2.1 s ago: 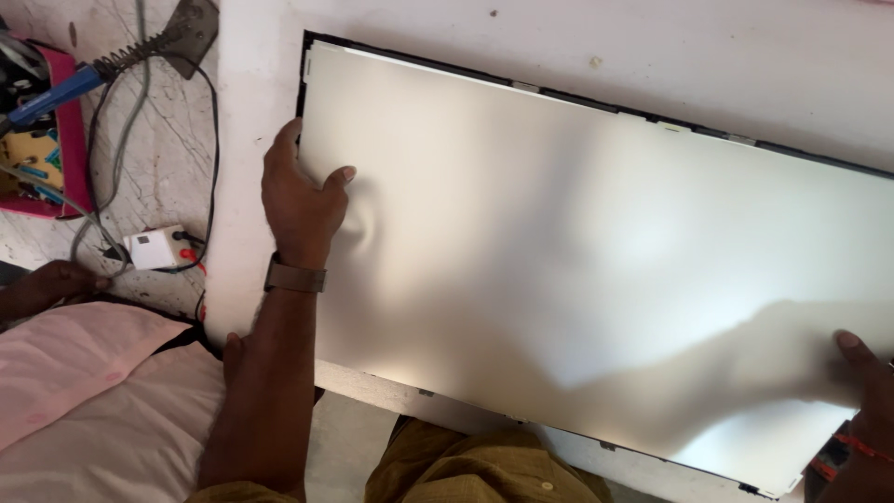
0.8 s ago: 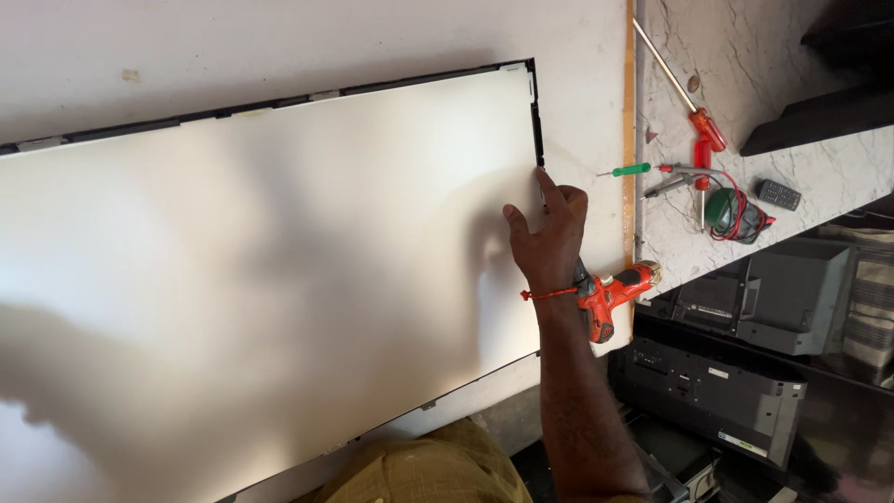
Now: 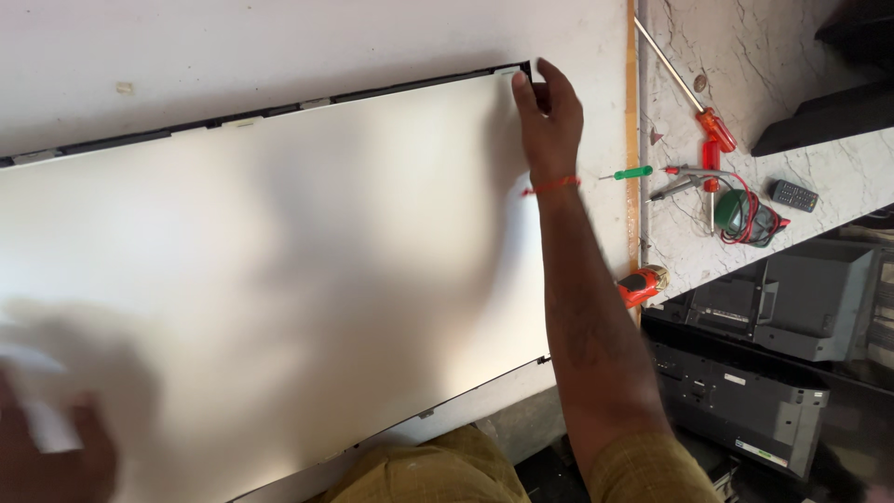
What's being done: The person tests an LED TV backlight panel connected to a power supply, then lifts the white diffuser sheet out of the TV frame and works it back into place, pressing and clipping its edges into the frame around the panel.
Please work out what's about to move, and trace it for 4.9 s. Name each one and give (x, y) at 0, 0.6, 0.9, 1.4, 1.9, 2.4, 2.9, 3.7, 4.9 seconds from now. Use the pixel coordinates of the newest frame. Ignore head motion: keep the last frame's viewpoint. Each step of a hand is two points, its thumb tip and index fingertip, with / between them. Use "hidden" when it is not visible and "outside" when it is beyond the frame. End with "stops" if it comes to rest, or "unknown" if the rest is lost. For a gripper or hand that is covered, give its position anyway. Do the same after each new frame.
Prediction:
white diffuser sheet: (237, 286) (255, 279) (253, 279) (256, 278) (253, 280) (273, 274) (276, 278) (286, 269) (322, 258)
right hand: (513, 80)/(535, 60) (524, 82)/(517, 82) (514, 92)/(513, 94) (513, 85)/(507, 96) (516, 82)/(506, 91) (538, 163)/(544, 144) (519, 199)/(520, 200) (522, 259)/(523, 244) (526, 296)/(518, 290)

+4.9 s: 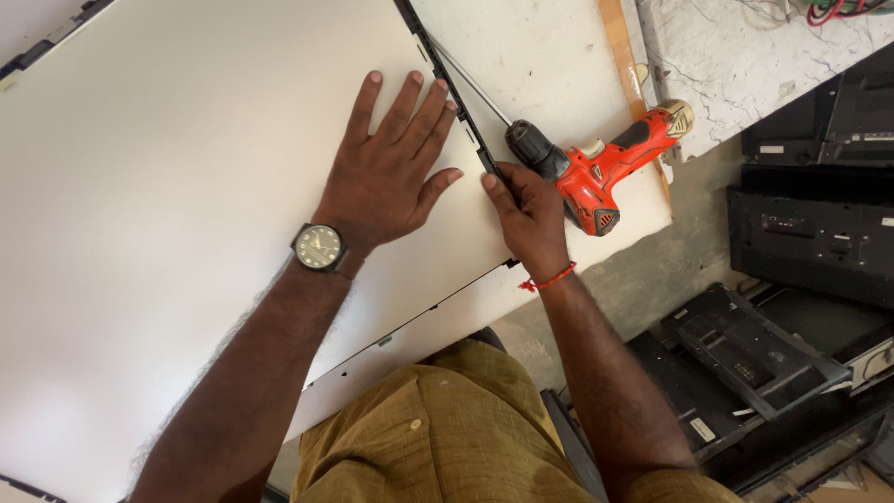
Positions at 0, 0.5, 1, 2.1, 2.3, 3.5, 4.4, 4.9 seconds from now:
white diffuser sheet: (189, 196) (215, 183) (237, 189) (264, 280) (269, 288) (253, 257) (255, 274) (263, 282)
left hand: (462, 168)/(446, 102) (455, 183)/(442, 117) (451, 302)/(457, 254) (378, 358)/(360, 330) (355, 366)/(333, 341) (353, 332)/(363, 334) (307, 362)/(328, 357) (310, 359)/(326, 359)
right hand: (487, 177)/(484, 172) (508, 233)/(507, 215) (510, 241)/(509, 221) (476, 258)/(481, 266) (480, 248)/(484, 258) (346, 346)/(334, 349) stops

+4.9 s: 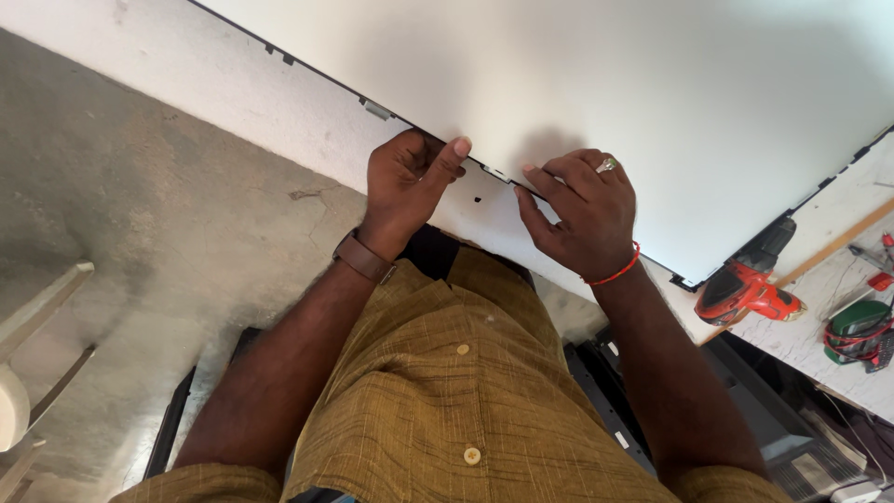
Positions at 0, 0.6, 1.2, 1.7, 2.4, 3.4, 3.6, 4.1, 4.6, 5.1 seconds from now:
white diffuser sheet: (580, 56) (583, 76) (577, 90) (575, 100) (571, 95) (568, 98) (571, 100) (579, 98) stops
left hand: (465, 146)/(456, 161) (457, 161)/(454, 153) (456, 156)/(454, 153) (461, 165)/(464, 163) (473, 150)/(455, 156) (479, 170)/(473, 162) (495, 192)/(485, 174) (473, 185)/(484, 170) (470, 176)/(458, 180) (470, 180)/(468, 166)
right hand: (522, 187)/(529, 174) (573, 192)/(575, 187) (536, 207)/(547, 195) (534, 191)/(526, 183) (520, 190)/(507, 175) (544, 207)/(522, 182) (548, 202)/(526, 184) (546, 204)/(524, 182) (512, 199)/(506, 174) (527, 198)/(532, 174)

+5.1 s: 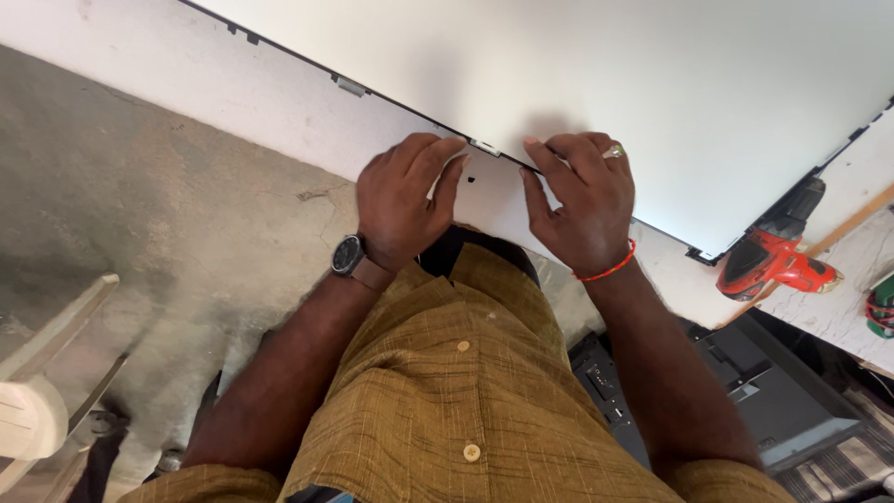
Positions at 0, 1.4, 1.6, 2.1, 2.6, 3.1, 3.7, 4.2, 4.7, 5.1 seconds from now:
left hand: (463, 154)/(459, 138) (450, 135)/(449, 111) (442, 130)/(448, 107) (458, 140)/(458, 109) (474, 160)/(464, 114) (476, 153)/(472, 124) (471, 149)/(471, 126) (474, 183)/(461, 159) (466, 156)/(470, 144) (458, 148)/(468, 145)
right hand: (525, 169)/(527, 141) (526, 163)/(529, 153) (525, 164)/(530, 150) (512, 153)/(518, 148) (516, 155)/(518, 140) (531, 165)/(532, 160) (523, 169)/(529, 158) (528, 149)/(528, 152) (529, 147)/(530, 157) (519, 150)/(521, 154)

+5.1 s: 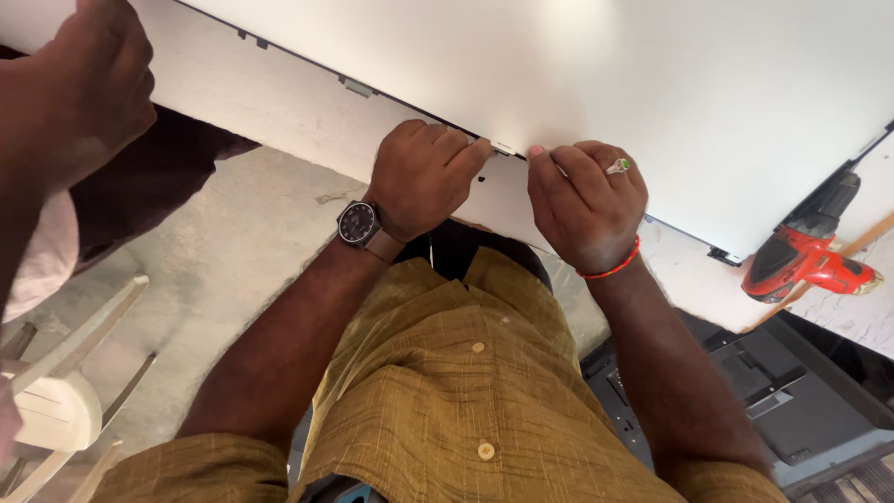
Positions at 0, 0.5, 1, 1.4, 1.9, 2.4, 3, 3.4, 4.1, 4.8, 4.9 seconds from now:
left hand: (473, 148)/(483, 145) (477, 163)/(485, 139) (497, 162)/(501, 147) (499, 160)/(509, 144) (495, 159)/(507, 146) (499, 171)/(511, 147) (494, 165)/(501, 147) (502, 151)/(499, 136) (497, 157)/(497, 147) (476, 157)/(491, 135) (489, 155)/(494, 137)
right hand: (534, 149)/(536, 153) (536, 154)/(529, 145) (541, 159)/(532, 145) (546, 162)/(533, 146) (549, 164)/(527, 142) (546, 160)/(528, 143) (544, 164)/(520, 145) (541, 160)/(515, 145) (530, 173)/(509, 151) (509, 159)/(508, 151) (510, 161)/(509, 152)

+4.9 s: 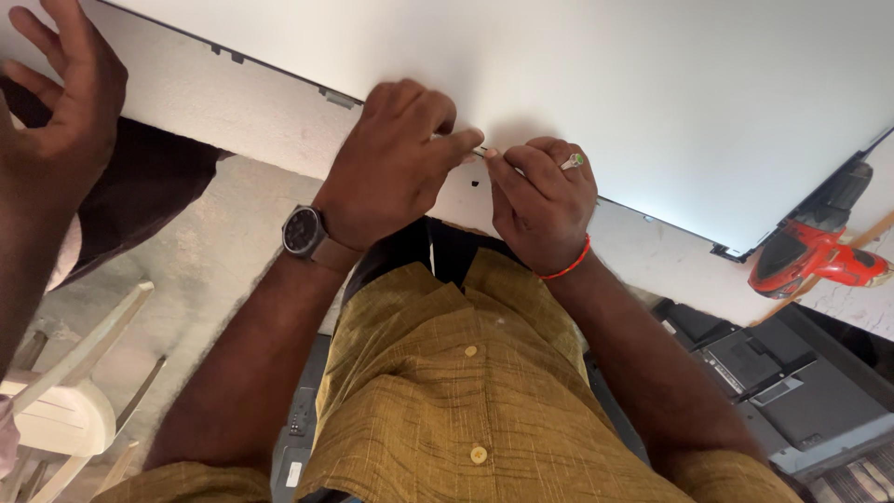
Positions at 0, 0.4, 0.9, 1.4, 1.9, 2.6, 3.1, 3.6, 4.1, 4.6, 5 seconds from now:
left hand: (469, 157)/(473, 138) (482, 143)/(473, 147) (464, 154)/(472, 145) (470, 157)/(469, 147) (472, 144)/(464, 148) (465, 140)/(460, 149) (467, 146)/(463, 156) (457, 157)/(479, 139) (474, 159)/(479, 139) (478, 159)/(478, 145) (471, 175)/(483, 149)
right hand: (493, 162)/(489, 154) (499, 168)/(493, 158) (494, 168)/(489, 157) (495, 167)/(488, 155) (495, 168)/(486, 154) (485, 165)/(480, 155) (497, 172)/(483, 154) (495, 167)/(490, 154) (498, 157)/(499, 146) (502, 163)/(500, 148) (514, 161)/(501, 148)

